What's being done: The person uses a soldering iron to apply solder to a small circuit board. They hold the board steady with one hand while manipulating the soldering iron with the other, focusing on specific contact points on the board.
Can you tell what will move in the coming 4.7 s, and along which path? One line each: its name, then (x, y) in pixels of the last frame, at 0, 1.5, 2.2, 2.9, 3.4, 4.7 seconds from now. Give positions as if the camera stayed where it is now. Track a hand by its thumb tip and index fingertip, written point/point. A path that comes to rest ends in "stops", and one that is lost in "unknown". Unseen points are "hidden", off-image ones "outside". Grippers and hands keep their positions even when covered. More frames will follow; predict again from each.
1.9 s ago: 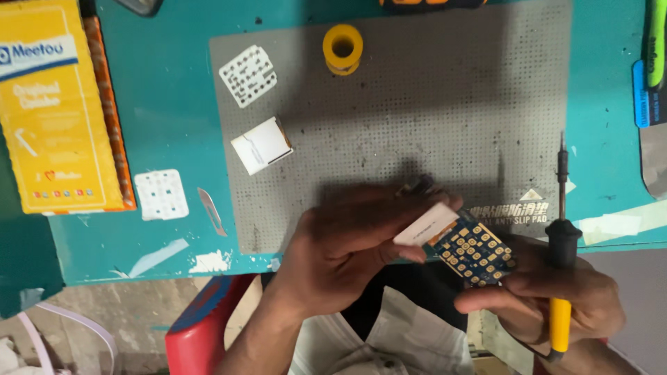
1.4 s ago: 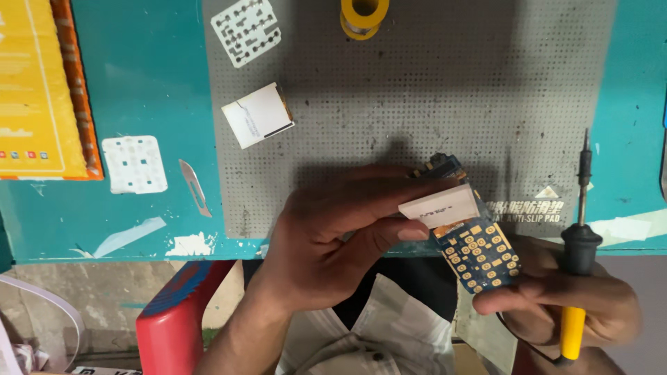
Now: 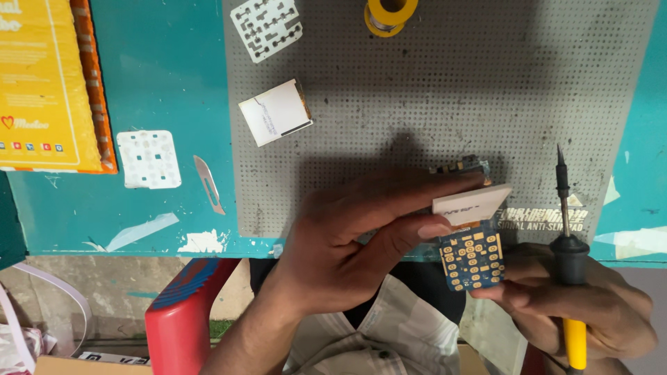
yellow-handled soldering iron: (570, 262) (570, 265) (567, 260) (565, 258) (564, 258) (654, 229)
blue phone circuit board: (468, 226) (468, 228) (468, 223) (469, 220) (468, 220) (507, 223)
white-backed LCD screen with orange ribbon: (470, 205) (471, 209) (469, 199) (471, 201) (470, 200) (486, 253)
left hand: (432, 224)/(456, 184) (435, 225)/(457, 187) (445, 231)/(457, 175) (449, 227)/(463, 177) (446, 227)/(463, 176) (469, 276)/(494, 237)
right hand: (487, 284)/(525, 287) (486, 284)/(523, 287) (487, 279)/(517, 283) (488, 276)/(516, 279) (484, 274)/(516, 281) (569, 246)/(606, 232)

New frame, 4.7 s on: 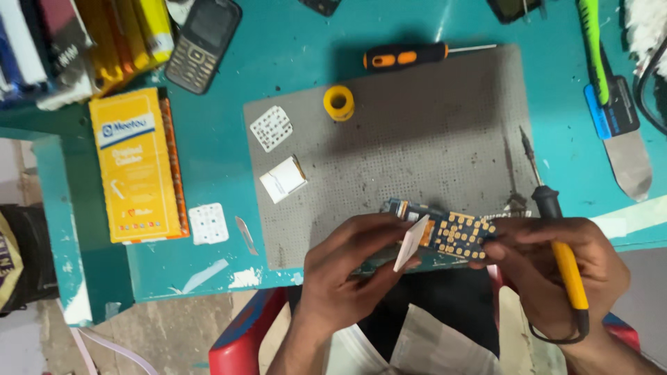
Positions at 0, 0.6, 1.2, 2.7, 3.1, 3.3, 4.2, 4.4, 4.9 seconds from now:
yellow-handled soldering iron: (553, 224) (566, 229) (562, 211) hidden hidden hidden hidden hidden hidden
blue phone circuit board: (438, 229) (441, 246) (445, 231) (461, 211) (457, 209) (456, 209) (455, 213) stops
white-backed LCD screen with orange ribbon: (412, 243) (402, 253) (407, 236) (419, 209) (416, 206) (414, 207) (413, 211) stops
white-framed LCD screen with gold connector: (283, 179) (283, 179) (282, 173) (256, 193) (255, 192) (256, 192) (262, 195) stops
left hand: (412, 264)/(406, 228) (404, 276)/(400, 224) (300, 195)/(270, 155) (254, 195)/(241, 192) (253, 195)/(239, 192) (254, 195)/(240, 192) (256, 198)/(245, 195) stops
right hand: (504, 248)/(524, 232) (511, 247)/(535, 231) (505, 235)/(511, 219) (493, 220)/(490, 230) (491, 218)/(489, 232) (494, 219)/(489, 232) (492, 225)/(488, 232) (492, 223)/(488, 233) (495, 227)/(489, 239)

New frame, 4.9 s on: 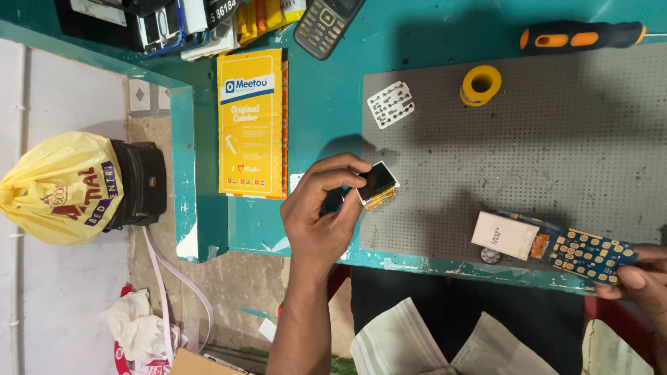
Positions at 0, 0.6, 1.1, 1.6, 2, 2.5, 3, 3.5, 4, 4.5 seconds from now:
blue phone circuit board: (560, 248) (559, 248) (561, 249) (555, 258) (555, 258) (558, 257) (560, 259) (560, 263) (561, 259) (562, 257)
white-backed LCD screen with orange ribbon: (504, 236) (504, 236) (506, 237) (504, 249) (502, 248) (505, 246) (508, 249) (513, 256) (519, 260) (519, 260)
white-framed LCD screen with gold connector: (376, 183) (380, 183) (384, 183) (410, 201) (411, 201) (420, 189) (424, 190) stops
left hand: (366, 186)/(358, 181) (369, 187)/(360, 179) (377, 189)/(367, 178) (410, 206)/(399, 182) (408, 199)/(399, 187) (418, 207)/(412, 193) (424, 210)/(426, 199) (489, 280)/(507, 225) (501, 288)/(509, 229) (506, 287)/(508, 228)
right hand: (613, 269)/(598, 283) (615, 267)/(614, 264) (615, 271)/(600, 286) (647, 293)/outside (645, 287)/outside (649, 286)/outside (651, 287)/outside (662, 283)/outside (663, 281)/outside (645, 280)/outside

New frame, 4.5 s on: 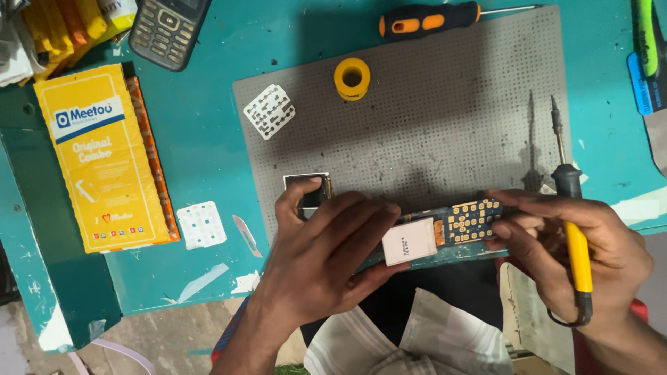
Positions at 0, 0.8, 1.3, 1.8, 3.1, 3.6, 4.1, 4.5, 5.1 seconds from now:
blue phone circuit board: (445, 226) (444, 222) (442, 223) (442, 222) (446, 220) (447, 214) (440, 209) (434, 214) (428, 216)
white-backed LCD screen with orange ribbon: (409, 242) (409, 239) (409, 239) (409, 240) (418, 240) (461, 219) (453, 214) (449, 220) (447, 224)
left hand: (403, 270)/(391, 213) (405, 269)/(396, 218) (404, 272)/(395, 218) (401, 275)/(404, 231) (413, 266)/(410, 225) (464, 251)/(472, 197) (433, 249)/(423, 183) (429, 246)/(425, 200) (432, 245)/(437, 203)
right hand: (512, 226)/(532, 198) (513, 222)/(532, 196) (507, 224)/(528, 195) (504, 223)/(524, 194) (506, 228)/(527, 190) (508, 227)/(527, 189) (508, 227)/(526, 189) (501, 228)/(520, 192) (496, 229)/(513, 192)

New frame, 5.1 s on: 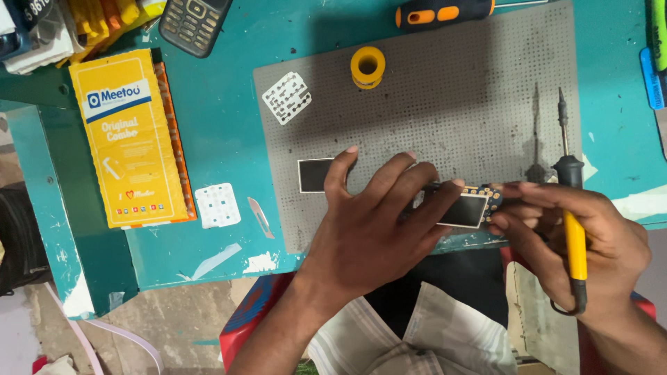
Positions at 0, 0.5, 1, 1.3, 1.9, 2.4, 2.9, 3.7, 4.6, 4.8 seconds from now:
yellow-handled soldering iron: (571, 194) (575, 195) (632, 190) (607, 220) (535, 282) (530, 279) (530, 279) (528, 271) stops
blue phone circuit board: (442, 203) (446, 208) (446, 202) (443, 194) (436, 189) (434, 179) (433, 177) (436, 184) stops
white-backed LCD screen with orange ribbon: (461, 210) (445, 232) (430, 230) (426, 223) (423, 220) (422, 211) (420, 215) hidden (418, 224) (419, 223)
left hand: (445, 231)/(452, 189) (434, 250)/(433, 205) (421, 252)/(425, 204) (436, 241)/(426, 194) (417, 239)/(420, 190) (423, 227)/(419, 182) (426, 217)/(420, 187) (417, 221)/(421, 199) stops
right hand: (507, 219)/(526, 182) (516, 219)/(534, 177) (566, 212)/(594, 172) (637, 270)/(619, 196) (524, 293)/(549, 268) (516, 294)/(535, 264) (517, 299)/(531, 265) (515, 288)/(530, 256) stops

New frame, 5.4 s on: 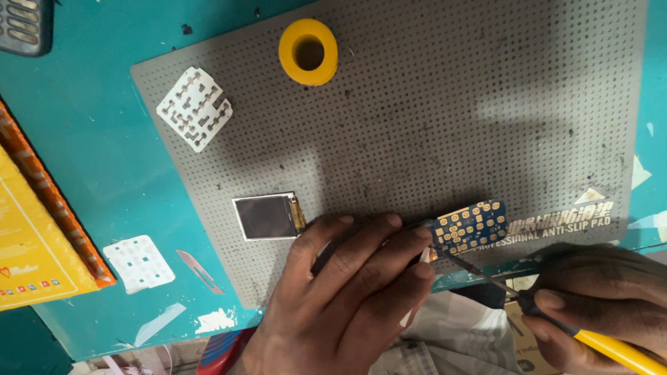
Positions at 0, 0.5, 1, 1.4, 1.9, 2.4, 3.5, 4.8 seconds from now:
yellow-handled soldering iron: (544, 310) (545, 312) (546, 312) (546, 311) (546, 310) (552, 313) (604, 277) (539, 322)
blue phone circuit board: (434, 236) (433, 236) (432, 235) (432, 235) (433, 236) (432, 235) (447, 222) (447, 222)
white-backed LCD screen with orange ribbon: (410, 310) (409, 312) (409, 313) (409, 313) (409, 314) (408, 319) (343, 329) (371, 287)
left hand: (412, 295)/(414, 269) (411, 295)/(413, 268) (409, 301)/(414, 268) (409, 300)/(412, 271) (412, 300)/(411, 271) (413, 291)/(410, 276) (387, 339)/(319, 288) (342, 297)/(340, 257)
right hand: (533, 325)/(554, 300) (530, 323)/(550, 300) (533, 319)/(554, 298) (534, 313)/(550, 299) (537, 316)/(557, 298) (534, 314)/(556, 297) (605, 296)/(600, 261) (537, 329)/(549, 305)

